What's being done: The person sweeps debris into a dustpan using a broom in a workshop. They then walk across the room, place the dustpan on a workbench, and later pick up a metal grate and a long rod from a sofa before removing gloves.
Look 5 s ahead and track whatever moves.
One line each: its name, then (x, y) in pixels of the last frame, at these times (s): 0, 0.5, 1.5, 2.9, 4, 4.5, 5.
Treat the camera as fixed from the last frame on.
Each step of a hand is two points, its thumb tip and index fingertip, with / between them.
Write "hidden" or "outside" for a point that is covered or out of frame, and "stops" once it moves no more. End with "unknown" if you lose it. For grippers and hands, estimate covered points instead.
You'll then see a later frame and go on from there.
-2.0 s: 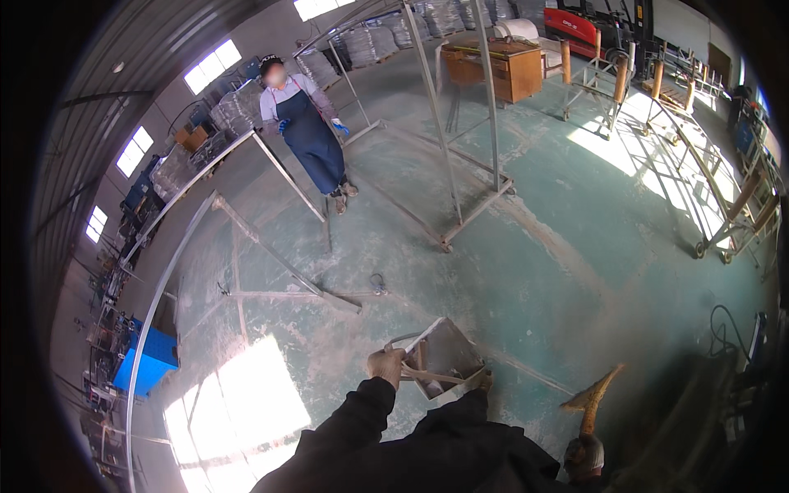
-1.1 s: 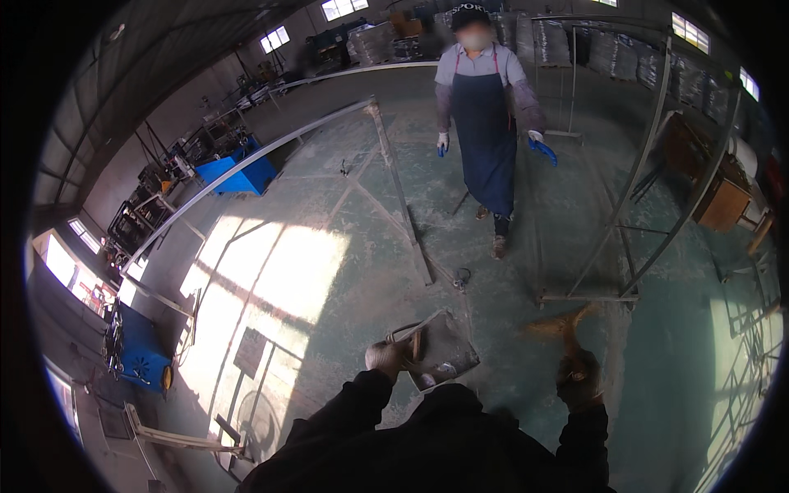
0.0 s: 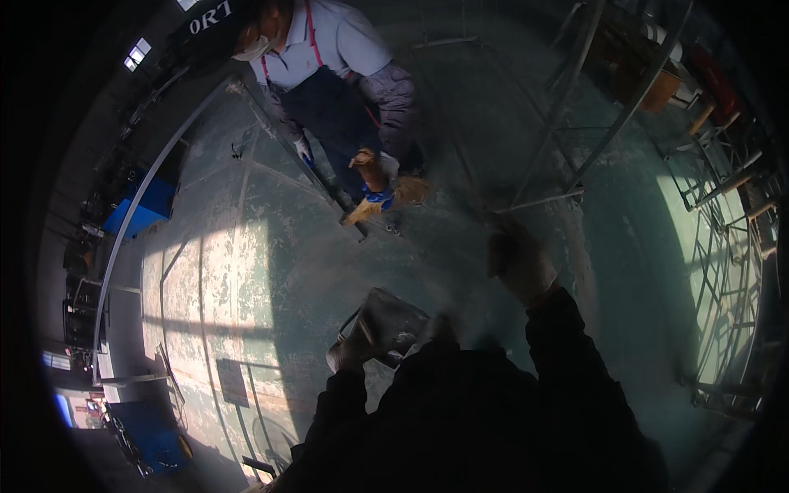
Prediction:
metal dustpan with loop handle: (388, 327) (448, 308) (690, 326) (724, 442) (721, 442) (737, 426) (749, 407)
left hand: (353, 337)/(355, 343) (418, 293)/(412, 279) (697, 303)/(692, 303) (724, 443)/(723, 444) (749, 404)/(747, 405) unknown
right hand: (502, 229)/(485, 223) (532, 438)/(542, 431) (569, 466)/(565, 466) (722, 450)/(726, 442) (720, 454)/(720, 452) unknown

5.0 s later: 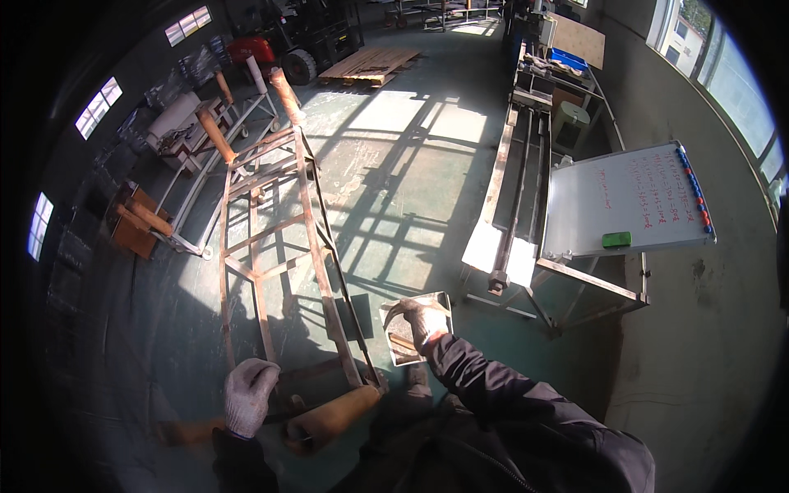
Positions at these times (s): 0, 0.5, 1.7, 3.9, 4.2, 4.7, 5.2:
metal dustpan with loop handle: (413, 333) (390, 242) (446, 117) (461, 17) (462, 10) (471, 6) (483, 3)
left hand: (273, 373)/(276, 373) (283, 271)/(282, 274) (353, 158)/(351, 163) (419, 51)/(418, 53) (425, 35)/(424, 37) (443, 24)/(441, 26) (462, 22)/(461, 24)
right hand: (404, 320)/(399, 309) (394, 227)/(388, 222) (440, 108)/(442, 108) (469, 14)/(468, 16) (471, 8)/(470, 9) (478, 5)/(477, 6) (488, 2)/(488, 3)

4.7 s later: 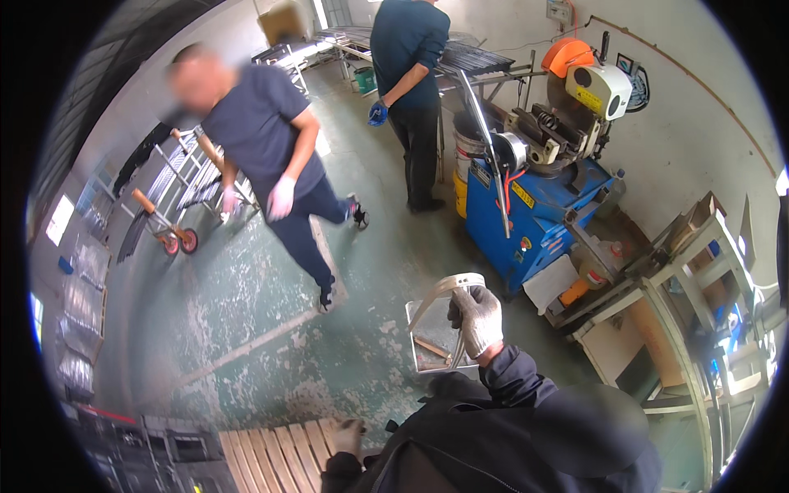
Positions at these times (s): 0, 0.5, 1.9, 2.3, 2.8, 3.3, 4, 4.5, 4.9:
metal dustpan with loop handle: (438, 333) (406, 194) (414, 107) (421, 91) (449, 91) (460, 95) (465, 91) (469, 90) (469, 85)
left hand: (357, 419)/(359, 422) (356, 301)/(358, 306) (393, 152)/(396, 152) (404, 118)/(411, 118) (429, 107)/(432, 105) (448, 98)/(449, 98) (462, 92)/(463, 94) (468, 90)/(470, 93) (469, 88)/(471, 91)
right hand: (458, 289)/(453, 303) (418, 169)/(415, 174) (427, 54)/(429, 53) (446, 51)/(451, 50) (495, 64)/(498, 64) (516, 91)/(514, 94) (515, 87)/(513, 89) (516, 84)/(514, 88) (515, 77)/(513, 82)

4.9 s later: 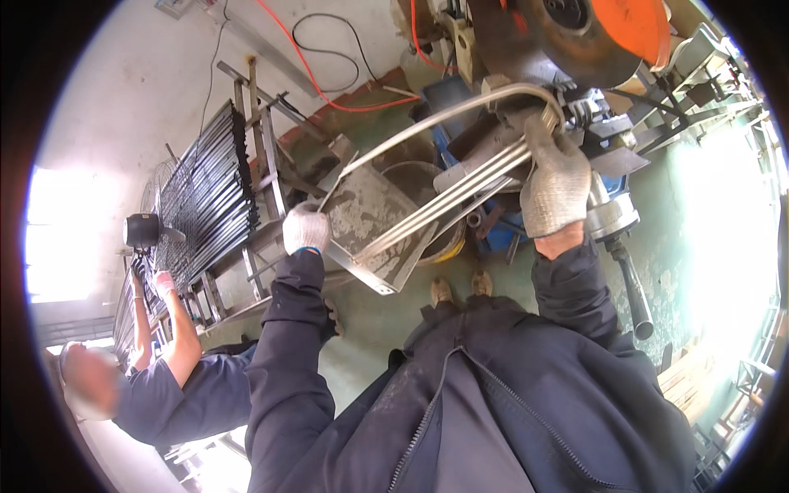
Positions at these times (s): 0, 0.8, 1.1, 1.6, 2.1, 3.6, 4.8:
metal dustpan with loop handle: (375, 228) (376, 226) (430, 257) (441, 302) (495, 393) (543, 331) (540, 340)
left hand: (316, 213)/(318, 210) (329, 251)/(327, 241) (328, 292)/(329, 294) (377, 340)/(372, 323) (379, 354)/(373, 347) (411, 372)/(406, 365) (411, 326)/(403, 308)
right hand: (537, 118)/(521, 128) (496, 150)/(486, 149) (351, 285)/(352, 245) (345, 423)/(353, 392) (514, 395)/(517, 380) (545, 326)/(551, 330) (552, 350)/(561, 350)

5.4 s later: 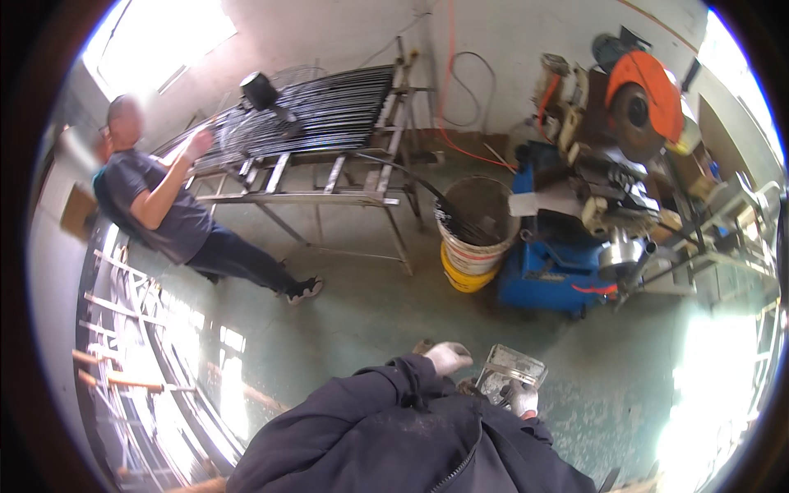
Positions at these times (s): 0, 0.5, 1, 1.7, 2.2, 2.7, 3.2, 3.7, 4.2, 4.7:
metal dustpan with loop handle: (509, 373) (423, 348) (323, 354) (295, 417) (284, 412) (275, 401) (296, 431) (284, 448) (267, 472) (290, 488)
left hand: (470, 361)/(468, 356) (442, 350)/(450, 352) (310, 365)/(319, 375) (295, 419)/(300, 429) (282, 413)/(288, 417) (271, 417)/(275, 423) (293, 438)/(298, 444) (282, 432)/(286, 434) (207, 405)/(211, 394) (241, 432)/(239, 421)
right hand: (515, 377)/(510, 378) (437, 373)/(439, 367) (427, 360)/(432, 354) (416, 352)/(420, 352) (331, 311)/(338, 310) (289, 289)/(298, 261) (278, 310)/(281, 296) (455, 420)/(462, 420) (353, 403)/(364, 384) (336, 181)/(359, 152)

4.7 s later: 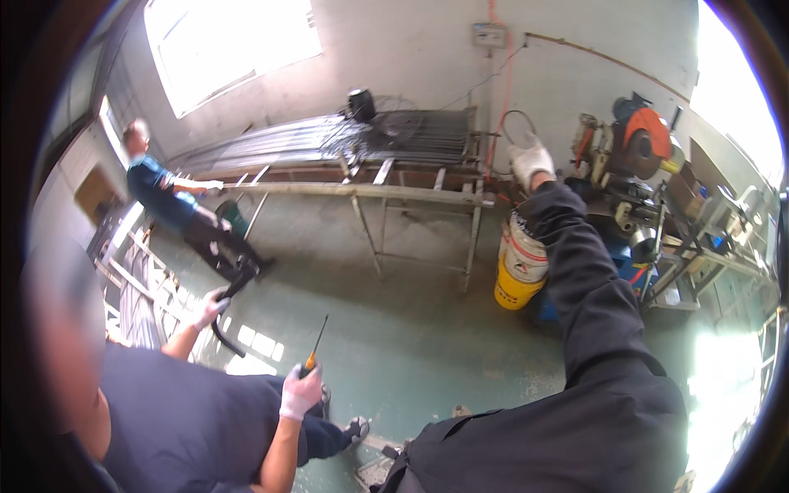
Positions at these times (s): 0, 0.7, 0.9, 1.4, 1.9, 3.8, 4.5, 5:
metal dustpan with loop handle: (376, 472) (392, 484) (389, 488) outside (231, 439) (146, 241) (151, 215) (150, 210)
left hand: (326, 401)/(318, 393) outside outside outside (232, 451)/(234, 451) (145, 240)/(146, 241) (150, 214)/(151, 216) (149, 207)/(150, 208)
right hand: (508, 153)/(517, 143) (500, 407)/(501, 405) (497, 389)/(497, 389) (445, 396)/(446, 395) (408, 424)/(414, 423) (209, 262)/(209, 261) (195, 193)/(192, 198) (162, 200)/(164, 199)

